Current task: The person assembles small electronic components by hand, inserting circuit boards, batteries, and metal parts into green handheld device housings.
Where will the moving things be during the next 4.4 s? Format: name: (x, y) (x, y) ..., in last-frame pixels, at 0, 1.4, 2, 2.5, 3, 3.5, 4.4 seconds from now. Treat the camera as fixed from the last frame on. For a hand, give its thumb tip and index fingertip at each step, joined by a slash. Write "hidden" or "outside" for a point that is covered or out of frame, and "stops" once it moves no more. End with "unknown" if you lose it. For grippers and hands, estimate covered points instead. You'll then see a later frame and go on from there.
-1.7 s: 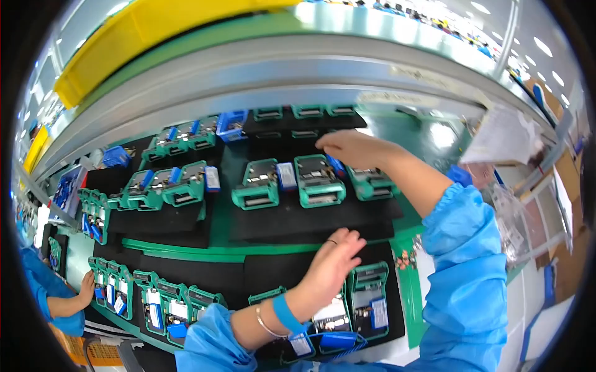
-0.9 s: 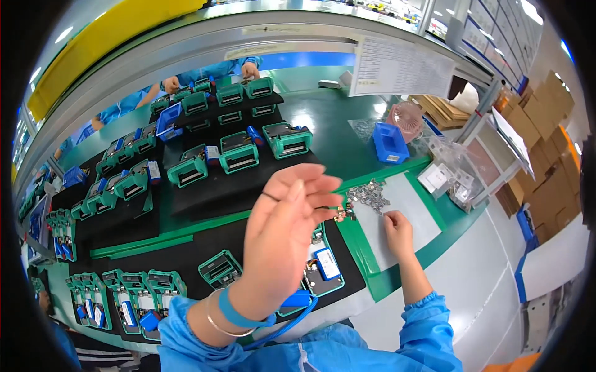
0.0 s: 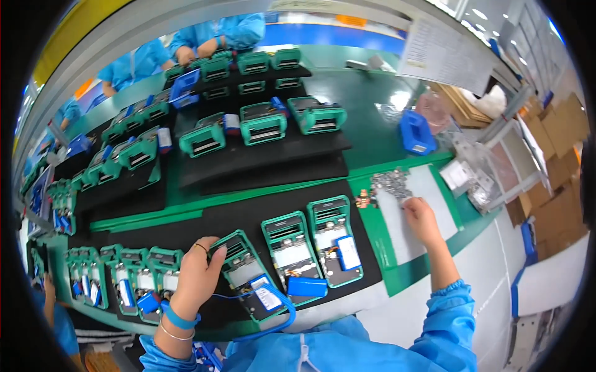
green device housing: (246, 276) (237, 261) stops
blue battery pack: (266, 294) (255, 284) (214, 284) stops
left hand: (224, 253)/(215, 239) (277, 300)/(266, 273) (248, 340)/(239, 323) (293, 301)/(286, 285) (293, 301)/(287, 285) (296, 307)/(289, 287) (318, 310)/(320, 283)
right hand: (409, 210)/(408, 207) (377, 221)/(376, 217) (286, 261)/(276, 257) (288, 260)/(275, 254) (286, 263)/(277, 255) (279, 259)/(273, 253) (405, 205)/(404, 200)

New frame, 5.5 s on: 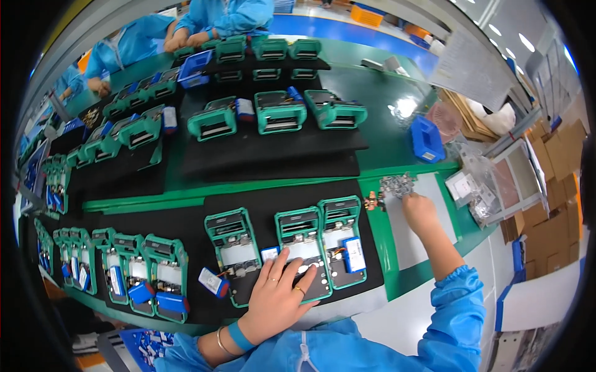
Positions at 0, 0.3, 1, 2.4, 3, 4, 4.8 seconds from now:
blue battery pack: (354, 255) (354, 255) hidden (356, 255) (325, 273) hidden hidden
left hand: (312, 303)/(314, 270) (314, 299)/(313, 266) (320, 298)/(311, 265) (352, 282)/(358, 251) (323, 297)/(333, 274) (349, 282)/(359, 259) (350, 282)/(361, 260)
right hand: (409, 207)/(408, 204) (395, 206)/(396, 205) (321, 252)/(316, 246) (405, 203)/(409, 205) (406, 228)/(408, 225) (360, 242)/(356, 233) (360, 229)/(361, 224)

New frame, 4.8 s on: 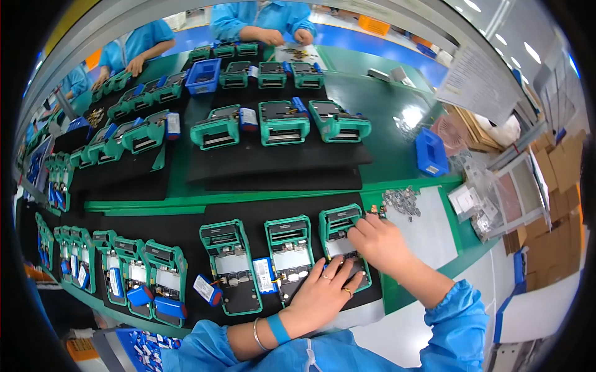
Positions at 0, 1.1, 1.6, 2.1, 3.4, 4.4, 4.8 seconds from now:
left hand: (347, 295)/(359, 273) (346, 298)/(357, 276) (341, 301)/(351, 279) (347, 302)/(352, 283) (346, 303)/(350, 279) (318, 320)/(322, 299) (318, 317)/(322, 298)
right hand: (360, 242)/(361, 238) (396, 227)/(397, 225) (378, 240)/(377, 237) (344, 251)/(340, 246) (386, 218)/(385, 212) (301, 266)/(298, 264) (296, 258)/(291, 256)

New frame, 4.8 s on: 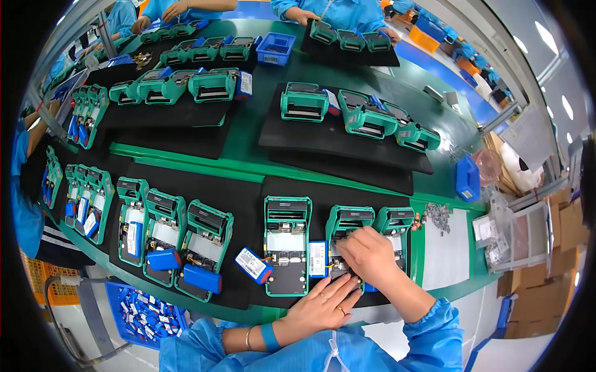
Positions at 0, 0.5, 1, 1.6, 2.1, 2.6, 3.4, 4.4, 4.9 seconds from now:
left hand: (349, 310)/(358, 291) (348, 312)/(356, 292) (339, 312)/(348, 292) (337, 312)/(345, 293) (341, 315)/(350, 296) (320, 314)/(328, 296) (325, 320)/(332, 304) (325, 319)/(329, 301) (317, 310)/(326, 298)
right hand: (344, 249)/(341, 245) (348, 255)/(343, 243) (381, 237)/(385, 236) (419, 229)/(421, 225) (424, 227)/(425, 225) (311, 254)/(309, 251) (294, 246)/(286, 241) (310, 231)/(316, 231) (334, 183)/(339, 167)

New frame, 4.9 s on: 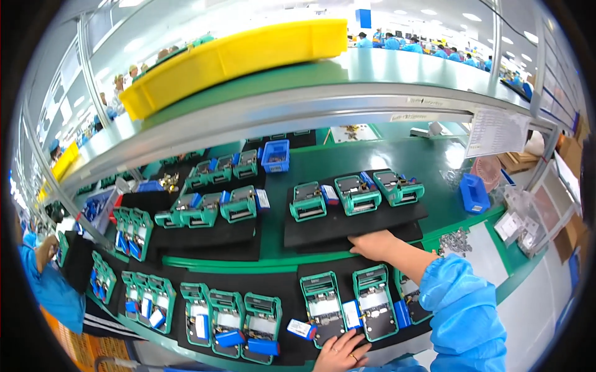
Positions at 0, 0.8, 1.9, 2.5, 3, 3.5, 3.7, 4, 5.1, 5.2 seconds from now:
black foam mat: (368, 302) (368, 302) (368, 302) (362, 304) (366, 311) (389, 296) (384, 273) (362, 264) (353, 224) (353, 224)
green device housing: (325, 308) (325, 308) (325, 308) (325, 308) (326, 317) (341, 320) (358, 306) (382, 294) (392, 204) (392, 204)
green device housing: (375, 302) (375, 302) (375, 302) (375, 302) (376, 311) (391, 294) (389, 263) (359, 253) (355, 210) (355, 210)
green device housing: (411, 294) (411, 294) (411, 294) (411, 294) (419, 293) (431, 260) (406, 228) (339, 223) (316, 218) (316, 218)
blue battery pack: (301, 329) (301, 329) (301, 329) (301, 329) (299, 333) (323, 336) (348, 336) (403, 312) (407, 198) (407, 198)
blue battery pack: (352, 314) (352, 314) (352, 314) (352, 314) (352, 320) (371, 313) (381, 288) (375, 272) (371, 204) (371, 204)
blue battery pack: (401, 314) (401, 314) (401, 314) (401, 314) (404, 319) (426, 293) (417, 251) (364, 228) (330, 202) (330, 202)
stack of black mats with green housings: (354, 216) (355, 181) (353, 161) stops
black foam mat: (237, 314) (237, 314) (237, 314) (237, 314) (237, 314) (237, 314) (237, 314) (237, 314) (330, 307) (364, 307)
green device housing: (197, 313) (197, 313) (197, 313) (197, 313) (197, 313) (197, 313) (197, 313) (197, 313) (293, 318) (320, 316)
blue battery pack: (202, 326) (202, 326) (202, 326) (202, 326) (202, 326) (202, 326) (202, 326) (202, 326) (292, 330) (314, 330)
blue battery pack: (230, 339) (230, 339) (230, 339) (230, 339) (230, 339) (230, 339) (230, 339) (230, 339) (331, 333) (377, 330)
left hand: (367, 356)/(370, 343) (356, 364)/(365, 350) (350, 322)/(352, 303) (342, 265)/(328, 264) (342, 268)/(330, 268) (343, 266)/(338, 262) (333, 263)/(328, 265) (327, 294)/(326, 298) (417, 276)/(425, 272) (438, 318)/(445, 308)
right hand: (354, 253)/(355, 240) (374, 219)/(363, 207) (412, 331)/(401, 333) (410, 354)/(391, 347) (399, 348)/(390, 347) (434, 317)/(423, 315) (437, 263)/(432, 270) (393, 225)/(390, 224) (421, 277)/(416, 273) (419, 290)/(414, 285)

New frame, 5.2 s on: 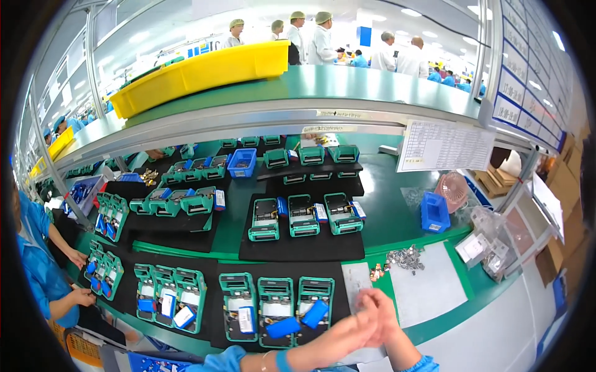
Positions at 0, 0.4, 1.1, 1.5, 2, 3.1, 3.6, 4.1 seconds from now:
green device housing: (239, 307) (239, 307) (239, 307) (239, 307) (239, 307) (268, 313) stops
blue battery pack: (247, 320) (247, 320) (276, 325) (270, 327) (241, 324) stops
left hand: (367, 327)/(380, 319) (266, 347)/(257, 314) (287, 353)/(277, 322) (273, 344)/(277, 324) (231, 306)/(231, 290) (265, 295)/(258, 283) (264, 295)/(258, 282) (254, 295)/(249, 279)
right hand: (365, 299)/(361, 294) (375, 322)/(375, 313) (406, 287)/(406, 285) (417, 276)/(418, 274) (419, 285)/(419, 283) (289, 318)/(281, 310) (291, 316)/(280, 308) (294, 303)/(293, 299)

